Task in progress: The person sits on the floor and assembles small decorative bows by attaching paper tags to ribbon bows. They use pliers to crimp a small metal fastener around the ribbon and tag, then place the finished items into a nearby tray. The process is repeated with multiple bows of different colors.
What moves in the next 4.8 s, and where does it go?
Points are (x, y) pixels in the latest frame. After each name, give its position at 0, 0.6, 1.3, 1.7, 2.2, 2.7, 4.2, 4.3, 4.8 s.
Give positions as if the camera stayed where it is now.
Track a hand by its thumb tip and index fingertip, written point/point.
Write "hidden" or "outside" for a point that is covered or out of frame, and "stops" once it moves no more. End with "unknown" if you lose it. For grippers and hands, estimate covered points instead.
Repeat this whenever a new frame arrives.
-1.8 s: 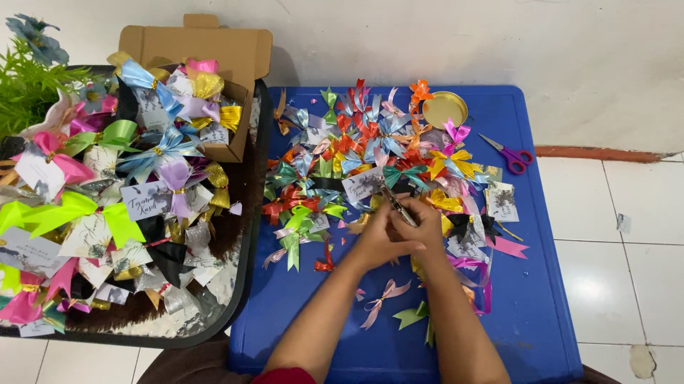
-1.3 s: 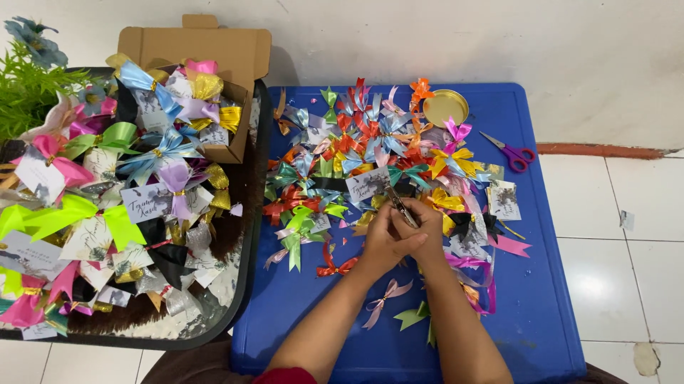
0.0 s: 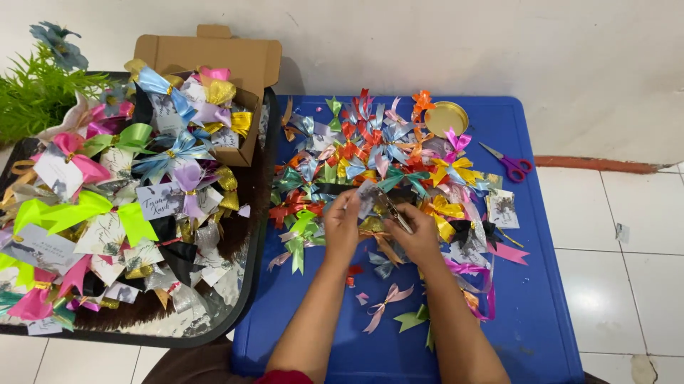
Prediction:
small printed paper tag: (367, 198) (363, 203) (360, 204) (380, 216) (383, 221) (379, 221) (371, 215) (369, 214) (367, 207)
metal hole punch pliers: (393, 212) (390, 209) (405, 201) (422, 195) (429, 196) (429, 197) (448, 198) (473, 194) (568, 199)
left hand: (357, 197)/(367, 197) (358, 195)/(361, 195) (354, 196)/(357, 197) (377, 209)/(378, 210) (387, 215)/(386, 215) (388, 220)/(385, 213) (385, 214)/(376, 201) (381, 213)/(371, 199) (374, 209)/(367, 194)
right hand: (386, 223)/(391, 216) (387, 225)/(384, 217) (410, 211)/(392, 208) (396, 217)/(399, 205) (399, 216)/(406, 207) (398, 219)/(405, 208) (419, 206)/(426, 202) (439, 198)/(454, 193) (547, 210)/(545, 197)

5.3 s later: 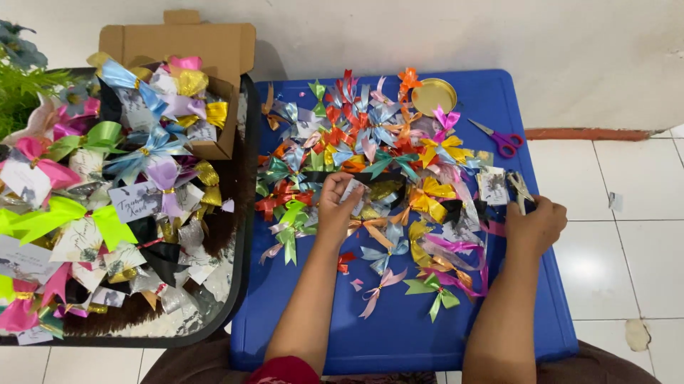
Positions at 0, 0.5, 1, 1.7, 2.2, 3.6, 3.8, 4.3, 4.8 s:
light pink ribbon bow: (379, 289) (379, 289) (371, 292) (366, 175) (368, 184) (370, 180) (368, 177) (368, 175) (362, 173)
light green ribbon bow: (436, 292) (436, 292) hidden hidden hidden (403, 262) (404, 205) (426, 168) (426, 168)
light blue ribbon bow: (388, 251) (388, 251) (388, 251) (388, 251) (388, 251) (388, 251) (365, 204) (379, 206) (395, 191)
left hand: (359, 191)/(351, 178) (353, 185)/(343, 175) (356, 186)/(347, 178) (360, 188)/(355, 182) (367, 190)/(362, 186) (361, 184)/(357, 182) (363, 183)/(358, 180) (357, 179)/(354, 178) (352, 176)/(352, 175)
right hand: (516, 204)/(531, 199) (484, 221)/(478, 207) (380, 282)/(379, 285) (377, 184)/(378, 174) (375, 189)/(374, 180) (407, 258)/(412, 256) (415, 205)/(423, 201) (387, 202)/(397, 197) (400, 189)/(409, 190)

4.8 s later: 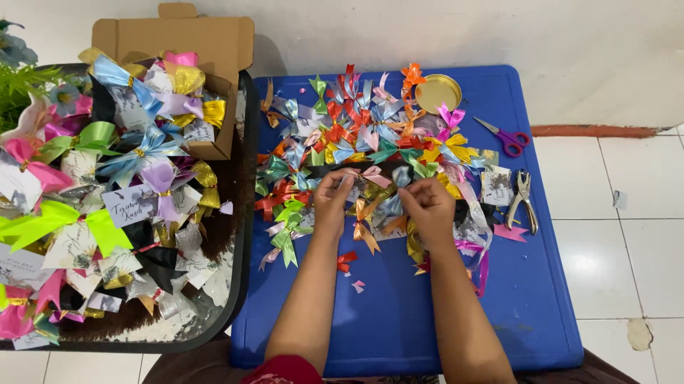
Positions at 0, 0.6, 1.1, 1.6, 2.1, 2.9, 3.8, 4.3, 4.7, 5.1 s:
small printed paper tag: (351, 190) (323, 195) (324, 194) (340, 195) (345, 196) hidden hidden (368, 201) (371, 205) (374, 208)
light pink ribbon bow: (363, 175) (325, 180) (329, 179) (353, 183) (374, 182) (385, 199) (382, 198) (388, 196) stops
red ribbon bow: (345, 260) (345, 260) (351, 246) (399, 190) hidden hidden hidden hidden hidden hidden
left hand: (352, 178)/(353, 177) (310, 181)/(314, 182) (312, 179)/(316, 179) (332, 181)/(334, 180) (359, 192)/(360, 186) (378, 213)/(379, 209) (386, 211)/(386, 205) (380, 198)/(382, 194) (391, 213)/(390, 213) (389, 212)/(392, 206)
right hand: (402, 192)/(411, 193) (349, 253)/(350, 242) (359, 254)/(358, 246) (397, 195)/(402, 191) (408, 185)/(412, 178) (388, 206)/(393, 200) (387, 203)/(388, 200) (397, 197)/(399, 194) stops

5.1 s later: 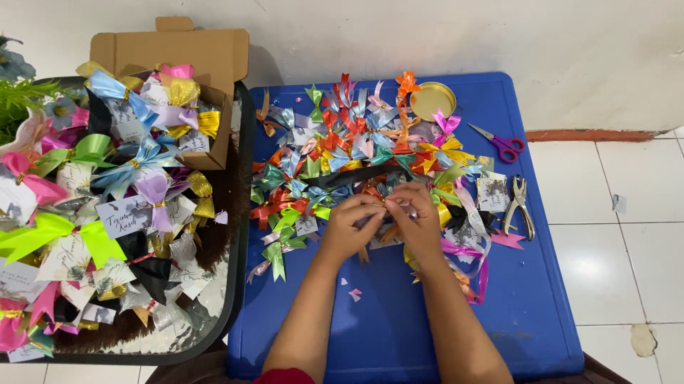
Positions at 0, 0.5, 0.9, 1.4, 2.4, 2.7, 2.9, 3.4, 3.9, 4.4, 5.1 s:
small printed paper tag: (368, 213) (372, 217) (367, 215) (373, 205) (379, 204) (380, 206) (380, 207) (373, 211) (371, 213) (376, 221) (374, 238)
light pink ribbon bow: (384, 204) (387, 195) (382, 191) (364, 177) (369, 186) (372, 188) (372, 188) (373, 186) (373, 190) (380, 198) (382, 215)
left hand: (383, 216)/(386, 210) (371, 199)/(372, 198) (363, 197)/(363, 194) (354, 191)/(354, 185) (360, 196)/(358, 190) (365, 195)/(364, 192) (366, 196)/(366, 194) (366, 194)/(364, 192) (370, 201)/(365, 192) (366, 208)/(367, 199) (372, 222)/(374, 213)
right hand: (387, 201)/(388, 198) (387, 203)/(388, 202) (384, 202)/(384, 197) (381, 206)/(388, 200) (386, 201)/(392, 198) (382, 204)/(387, 197) (380, 205)/(385, 198) (372, 209)/(374, 200) (379, 203)/(374, 202) (385, 201)/(384, 201) (387, 214)/(384, 210)

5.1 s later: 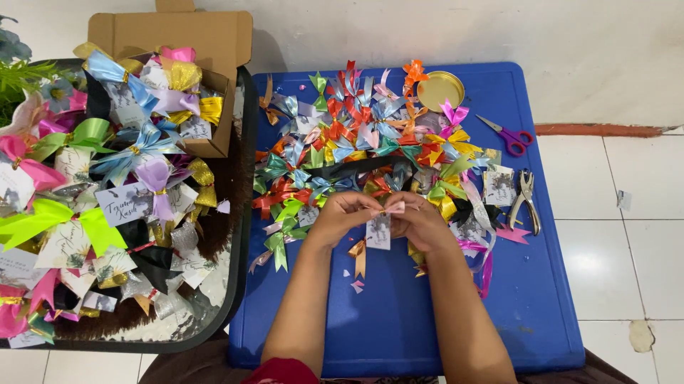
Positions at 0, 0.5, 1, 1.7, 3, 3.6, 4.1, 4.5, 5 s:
small printed paper tag: (378, 231) (370, 243) (369, 266) (377, 258) (378, 213) (387, 219) (382, 234) (381, 248) (372, 270)
light pink ribbon bow: (387, 209) (387, 223) (392, 251) (396, 242) (385, 190) (389, 198) (389, 215) (393, 229) (396, 253)
left hand: (377, 216)/(378, 206) (378, 222)/(382, 218) (379, 251)/(383, 247) (383, 244)/(388, 238) (373, 197)/(375, 189) (382, 201)/(382, 193) (378, 214)/(380, 207) (386, 227)/(389, 220) (386, 251)/(389, 245)
right hand: (392, 208)/(389, 204) (388, 223)/(387, 218) (390, 247)/(390, 246) (400, 234)/(396, 239) (385, 200)/(385, 197) (393, 202)/(397, 198) (392, 220)/(390, 212) (400, 233)/(393, 228) (397, 256)/(396, 252)

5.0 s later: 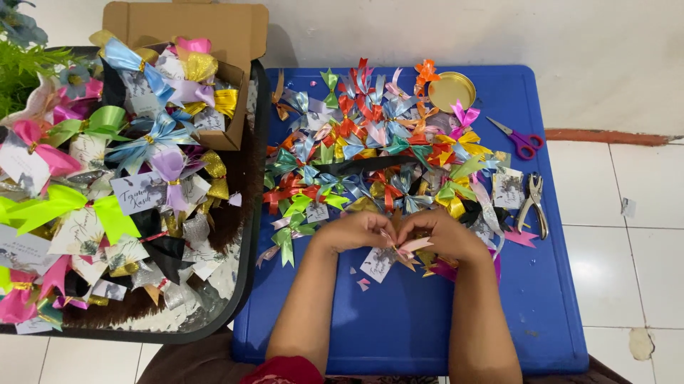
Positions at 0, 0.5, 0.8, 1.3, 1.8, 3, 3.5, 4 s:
small printed paper tag: (377, 263) (375, 250) (382, 214) (386, 210) (386, 205) (382, 203) (385, 210) (384, 213)
light pink ribbon bow: (402, 247) (402, 234) (393, 194) stops
left hand: (392, 245)/(395, 239) (392, 234)/(396, 224) (381, 198)/(379, 189) (382, 198)/(380, 185) (380, 190)/(375, 179) (379, 189)/(373, 180) (393, 198)/(389, 193) (392, 193)/(391, 186)
right hand: (404, 251)/(402, 246) (402, 233)/(406, 225) (386, 222)/(385, 200) (391, 210)/(405, 178) (390, 206)/(411, 169) (400, 193)/(404, 184) (397, 197)/(398, 196) (397, 195)/(399, 193)

